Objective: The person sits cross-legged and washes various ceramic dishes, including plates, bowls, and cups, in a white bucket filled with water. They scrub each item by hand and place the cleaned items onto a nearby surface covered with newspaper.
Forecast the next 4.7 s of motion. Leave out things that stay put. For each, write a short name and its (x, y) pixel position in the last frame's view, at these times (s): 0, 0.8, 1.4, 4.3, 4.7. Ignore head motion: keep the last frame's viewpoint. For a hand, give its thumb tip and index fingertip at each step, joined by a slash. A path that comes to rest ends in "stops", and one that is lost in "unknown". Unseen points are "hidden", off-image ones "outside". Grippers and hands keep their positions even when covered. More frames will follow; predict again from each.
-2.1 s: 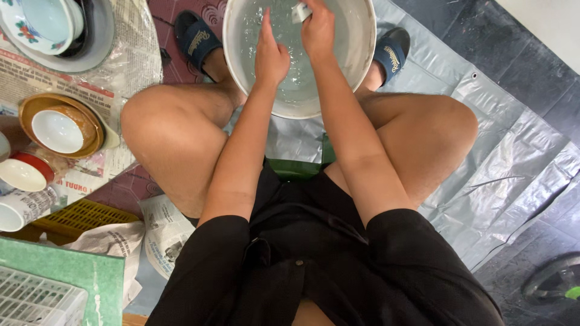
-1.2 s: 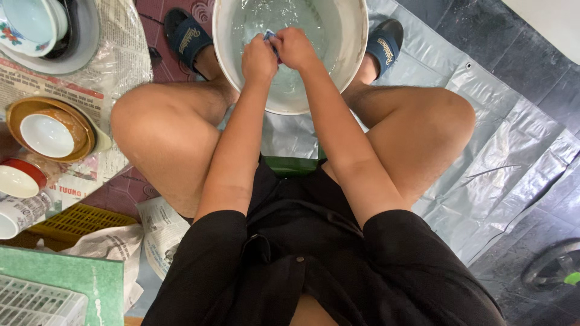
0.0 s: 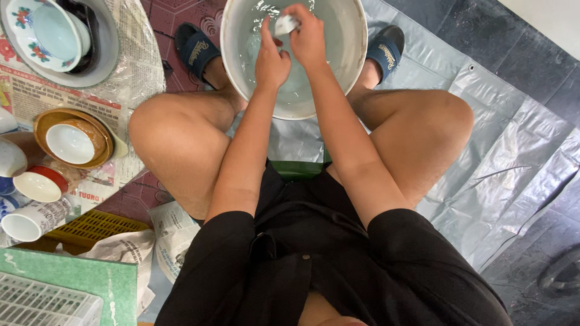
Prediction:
small blue-and-white ceramic dish: (286, 24) (283, 44) (280, 40) hidden hidden
left hand: (279, 53)/(265, 19) (283, 50)/(272, 44) (276, 43)/(275, 46) (305, 29)/(284, 3) (295, 38)/(275, 12)
right hand: (296, 25)/(288, 13) (289, 49)/(292, 49) (285, 42)/(289, 47) unknown

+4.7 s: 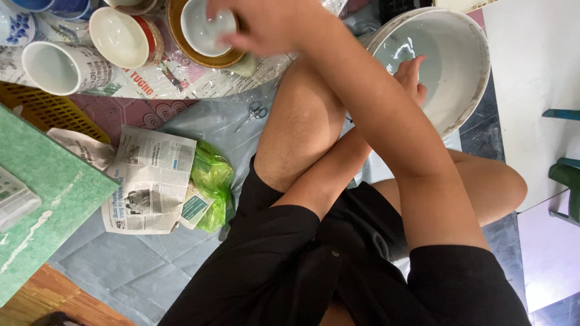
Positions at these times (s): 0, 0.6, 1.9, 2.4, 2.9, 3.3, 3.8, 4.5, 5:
brown cup with white interior: (208, 25) (199, 23) (376, 73) (399, 71) (411, 78) (415, 71) (416, 73) (406, 69) (413, 67)
left hand: (418, 86)/(421, 57) (411, 80)/(415, 52) (365, 65)/(369, 53) (381, 94)/(396, 47) (397, 106)/(415, 56) (409, 79)/(415, 54) (402, 81)/(414, 53) (400, 81)/(406, 54) (404, 81)/(412, 52)
right hand: (228, 62)/(222, 35) (225, 43)/(225, 35) (377, 77)/(379, 77) (389, 89)/(395, 83) (399, 98)/(402, 89) (405, 76)/(404, 67) (405, 80)/(399, 71) (407, 77)/(401, 72) (408, 76)/(401, 68)

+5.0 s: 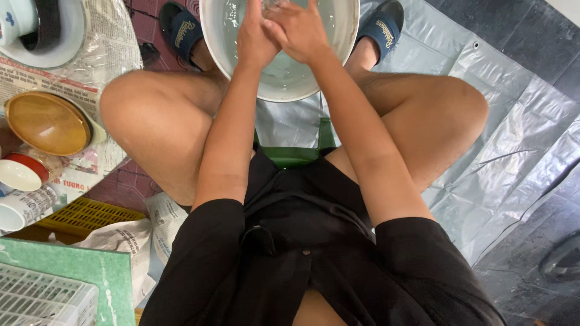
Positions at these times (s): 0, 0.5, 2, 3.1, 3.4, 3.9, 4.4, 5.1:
brown cup with white interior: (274, 7) (273, 9) (263, 6) (276, 7) (280, 8) (278, 8) (274, 13) (278, 33)
left hand: (284, 23)/outside (289, 30)/outside (276, 20)/(259, 0) (279, 18)/outside (284, 20)/outside (280, 23)/outside (284, 33)/outside (294, 39)/(260, 27)
right hand: (271, 22)/(268, 16) (275, 5)/(267, 11) outside/(261, 8) (266, 29)/(263, 23) (268, 34)/(273, 11) (268, 38)/(269, 25) outside outside

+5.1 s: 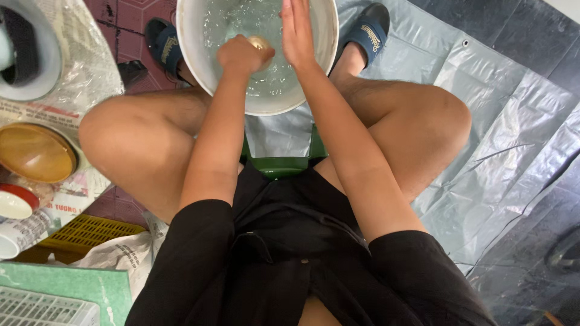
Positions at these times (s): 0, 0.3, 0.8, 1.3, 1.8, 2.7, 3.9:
brown cup with white interior: (259, 49) (262, 46) (268, 28) (257, 32) (262, 27) (243, 10) hidden
left hand: (275, 54)/(241, 44) (273, 59)/(246, 34) (286, 47)/(265, 8) (262, 43)/(247, 16) (270, 40)/(252, 9) (249, 30)/(250, 5) unknown
right hand: (287, 3)/outside (290, 5)/outside (282, 10)/(274, 15) (252, 50)/(258, 45) (249, 47)/(256, 27) (282, 13)/outside (246, 2)/outside

